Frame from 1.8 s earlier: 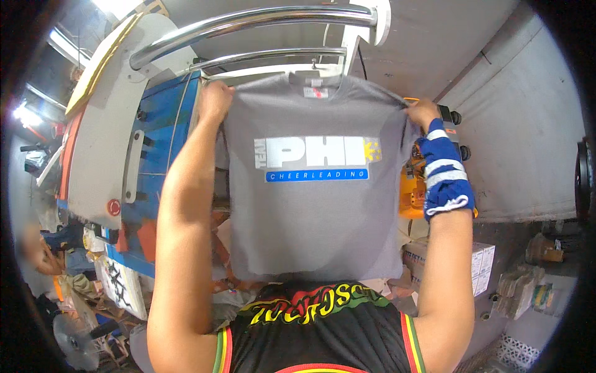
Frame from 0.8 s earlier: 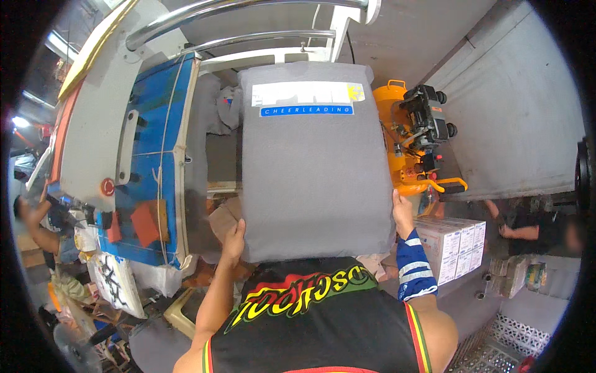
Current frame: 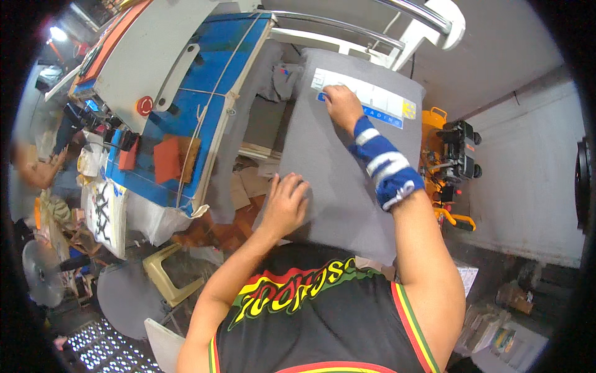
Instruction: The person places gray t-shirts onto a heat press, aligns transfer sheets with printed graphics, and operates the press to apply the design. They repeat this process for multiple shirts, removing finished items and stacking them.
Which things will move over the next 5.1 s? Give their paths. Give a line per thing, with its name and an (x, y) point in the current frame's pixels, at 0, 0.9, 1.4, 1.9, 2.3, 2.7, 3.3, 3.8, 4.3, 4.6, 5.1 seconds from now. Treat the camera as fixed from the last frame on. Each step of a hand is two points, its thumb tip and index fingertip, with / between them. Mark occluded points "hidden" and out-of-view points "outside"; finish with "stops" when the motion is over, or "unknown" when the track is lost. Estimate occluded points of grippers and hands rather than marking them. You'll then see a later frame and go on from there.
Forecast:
clear transfer film strip: (365, 98) (367, 96) (368, 98) (463, 133) (512, 176) (309, 265) hidden hidden hidden hidden hidden
blue and white heat press head: (172, 98) (172, 98) (172, 98) (172, 98) (177, 83) (153, 164) (177, 134) (250, 101) (289, 106) (284, 105) (251, 149)
gray t-shirt with cheerleader figures graphic: (233, 149) (233, 149) (233, 149) (233, 149) (233, 149) (233, 149) (233, 149) (233, 149) (233, 149) (233, 149) (156, 146)
left hand: (303, 200)/(303, 183) (304, 204)/(304, 185) (304, 204)/(305, 186) (210, 180)/(208, 166) (136, 136)/(121, 137) (228, 246)/(195, 196) (135, 233)/(135, 232) (145, 212)/(152, 217) (154, 192)/(164, 194) (118, 169)/(131, 164) (95, 159)/(99, 160)
right hand: (329, 99)/(329, 95) (321, 86)/(321, 77) (325, 91)/(321, 81) (493, 164)/(495, 165) (513, 191)/(516, 184) (359, 259)/(341, 266) (167, 176)/(176, 157) (253, 115)/(314, 104) (312, 114)/(384, 117) (309, 114)/(377, 117) (211, 198)/(229, 191)

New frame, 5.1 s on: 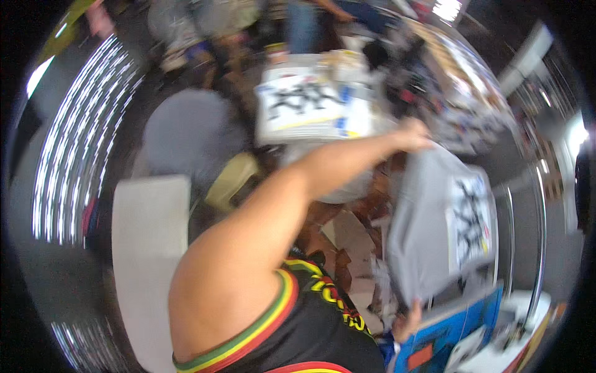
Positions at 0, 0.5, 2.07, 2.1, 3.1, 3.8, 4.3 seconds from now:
gray t-shirt with cheerleader figures graphic: (440, 222) (372, 139) (144, 240) (144, 240) (144, 240) hidden hidden
plain gray t-shirt: (194, 135) (194, 135) (191, 139) (192, 138) (228, 174) (320, 270) (361, 228)
left hand: (433, 151)/(424, 147) (114, 194)/(119, 186) (150, 163)/(151, 163) (147, 158)/(149, 158) (160, 145)/(164, 136) (295, 189)/(304, 194) (376, 137)/(384, 145)
right hand: (407, 294)/(409, 298) (318, 203)/(323, 165) (343, 245)/(345, 249) (340, 242)/(342, 246) (176, 163)/(181, 156) (339, 331)/(348, 324) (395, 313)/(401, 305)

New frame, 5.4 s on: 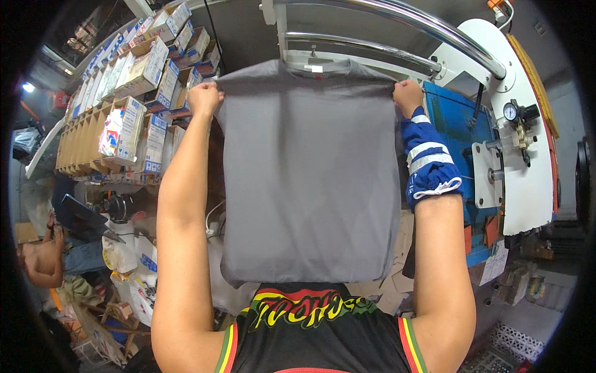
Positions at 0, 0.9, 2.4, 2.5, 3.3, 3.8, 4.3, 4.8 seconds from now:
plain gray t-shirt: (309, 173) (311, 182) (310, 200) (312, 200) (307, 165) (306, 162) (309, 172) (306, 165)
left hand: (215, 83)/(217, 84) (258, 254)/(247, 231) (209, 246)/(215, 239) (209, 244)/(214, 239) (204, 118)/(224, 118) (211, 115)/(215, 113) (217, 114)/(221, 109) (216, 117)/(221, 116)
right hand: (396, 84)/(398, 88) (365, 249)/(380, 228) (402, 245)/(397, 242) (403, 243)/(398, 242) (411, 126)/(391, 123) (404, 135)/(404, 131) (409, 136)/(402, 136) (398, 129)/(398, 133)

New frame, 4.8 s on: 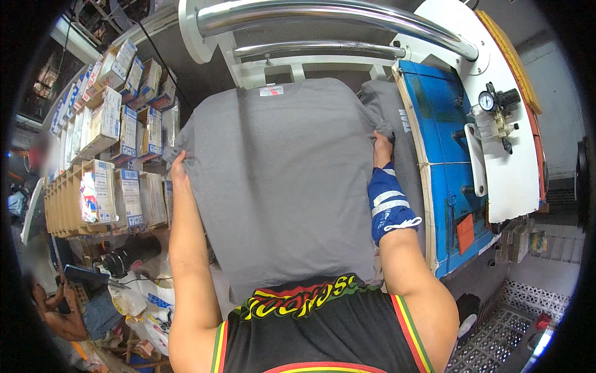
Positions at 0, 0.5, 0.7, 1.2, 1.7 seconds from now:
plain gray t-shirt: (284, 182) (283, 181) (286, 182) (287, 194) (290, 209)
left hand: (186, 148)/(192, 144) (247, 117)/(248, 107) (267, 108)/(268, 100) (214, 240)/(228, 237) (216, 253)/(226, 247)
right hand: (374, 128)/(375, 131) (302, 113)/(306, 102) (283, 106)/(289, 99) (376, 215)/(365, 219) (375, 233)/(363, 229)

